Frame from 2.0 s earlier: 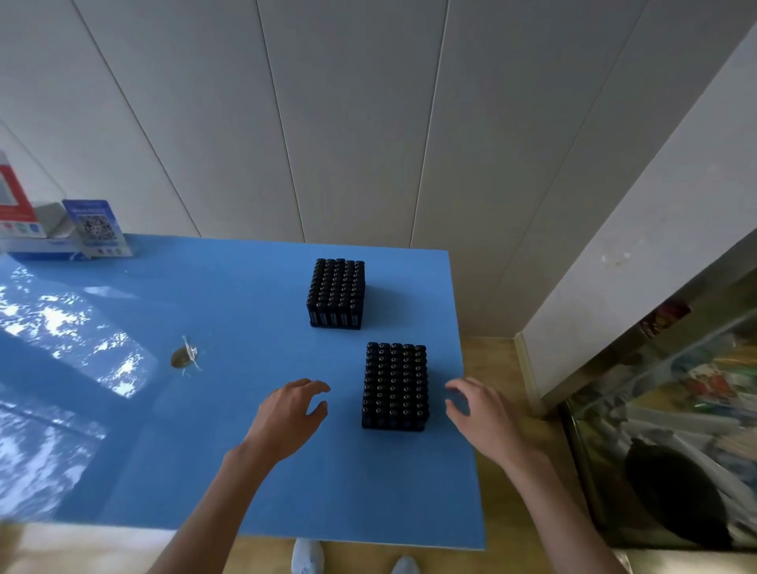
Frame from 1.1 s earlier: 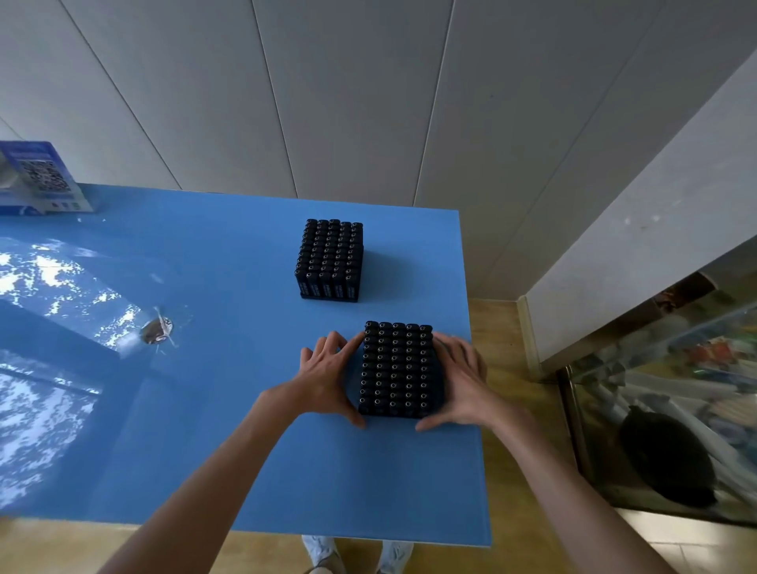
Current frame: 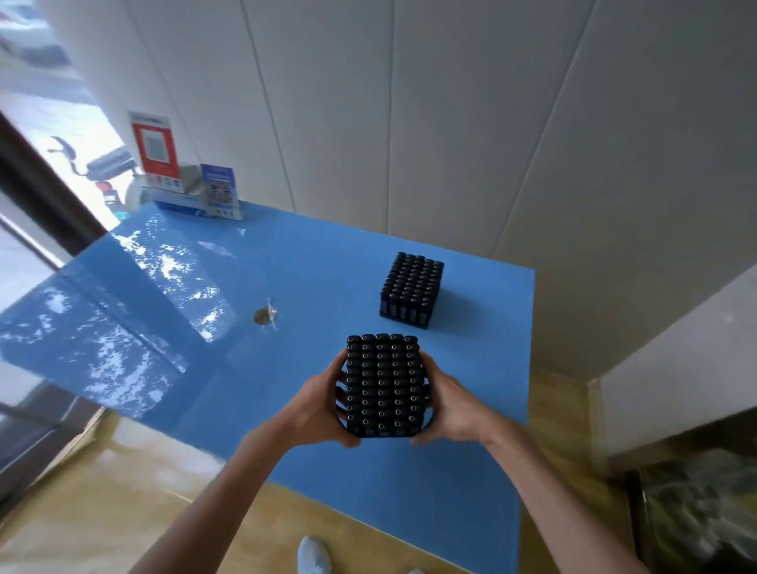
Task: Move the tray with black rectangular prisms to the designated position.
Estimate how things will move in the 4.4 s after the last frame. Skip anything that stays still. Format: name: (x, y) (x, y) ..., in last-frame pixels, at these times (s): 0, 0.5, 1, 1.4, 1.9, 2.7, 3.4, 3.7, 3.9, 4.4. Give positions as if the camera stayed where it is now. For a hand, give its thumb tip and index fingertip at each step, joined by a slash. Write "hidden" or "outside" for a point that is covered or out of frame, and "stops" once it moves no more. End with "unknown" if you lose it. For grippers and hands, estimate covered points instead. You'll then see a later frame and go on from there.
tray of black lighters: (384, 386) (243, 397) (74, 366) (54, 310) (78, 250) (135, 226) (145, 226) stops
left hand: (351, 444)/(362, 351) (212, 459)/(225, 362) (32, 429)/(62, 330) (16, 360)/(47, 289) (40, 284)/(74, 238) (103, 245)/(126, 222) (117, 246)/(131, 221) (116, 245)/(130, 222) (114, 243)/(126, 227) (112, 243)/(125, 228)
right hand: (414, 440)/(402, 348) (278, 443)/(253, 363) (100, 417)/(78, 331) (70, 353)/(70, 285) (80, 285)/(95, 228) (122, 251)/(163, 216) (132, 250)/(155, 232) (132, 247)/(155, 227) (133, 248)/(152, 236) (131, 246)/(145, 238)

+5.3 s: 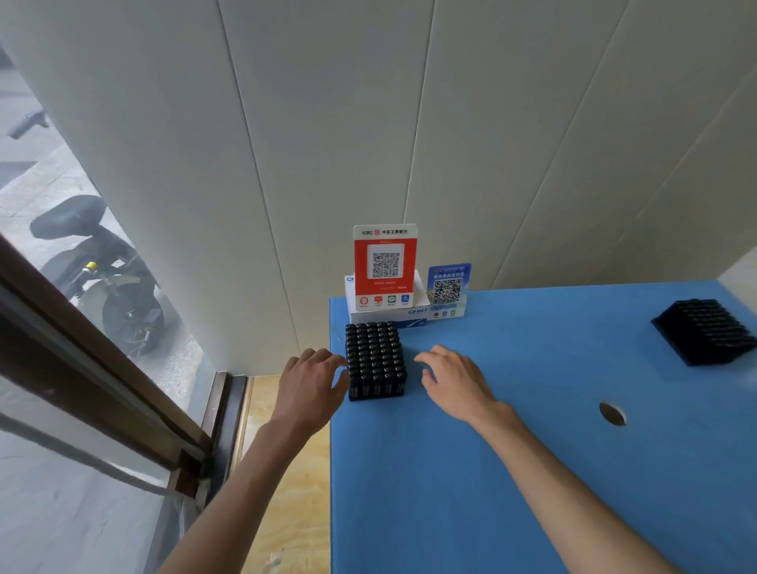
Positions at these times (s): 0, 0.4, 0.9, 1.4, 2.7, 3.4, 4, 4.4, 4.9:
tray of black lighters: (704, 331) (704, 331) (704, 331) (704, 331) (704, 331) (704, 331) (696, 336) (713, 335) (746, 346)
left hand: (343, 367)/(344, 361) (422, 389)/(425, 381) (646, 509)/(640, 485) outside (747, 382)/(712, 362) (709, 376)/(657, 315) (709, 373)/(663, 321) (717, 373)/(679, 317) (751, 399)/(705, 334)
right hand: (426, 365)/(417, 353) (504, 396)/(496, 382) outside outside outside (741, 368)/(702, 307) (737, 368)/(694, 320) outside/(707, 315) outside/(744, 319)

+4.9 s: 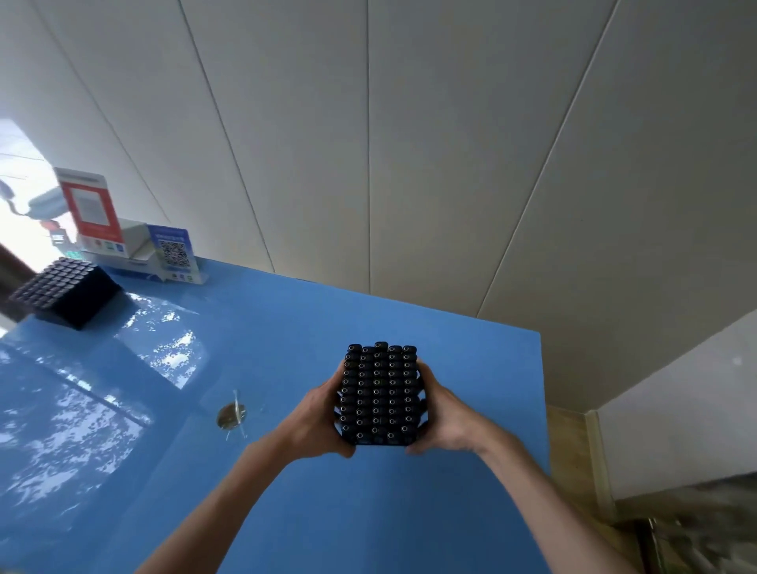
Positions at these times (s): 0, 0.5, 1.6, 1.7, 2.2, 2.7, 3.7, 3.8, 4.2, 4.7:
tray of black lighters: (381, 394) (249, 477) outside outside outside (35, 324) (123, 301) stops
left hand: (337, 451)/(355, 367) (219, 560)/(236, 449) outside outside outside (6, 366)/(33, 318) (93, 337)/(108, 304) (94, 336)/(109, 305) (83, 336)/(108, 295) (89, 340)/(104, 306)
right hand: (412, 448)/(400, 363) (303, 522)/(257, 430) outside outside outside (37, 377)/(85, 309) (131, 342)/(171, 293) (129, 341)/(168, 293) (126, 341)/(161, 298) (130, 341)/(156, 313)

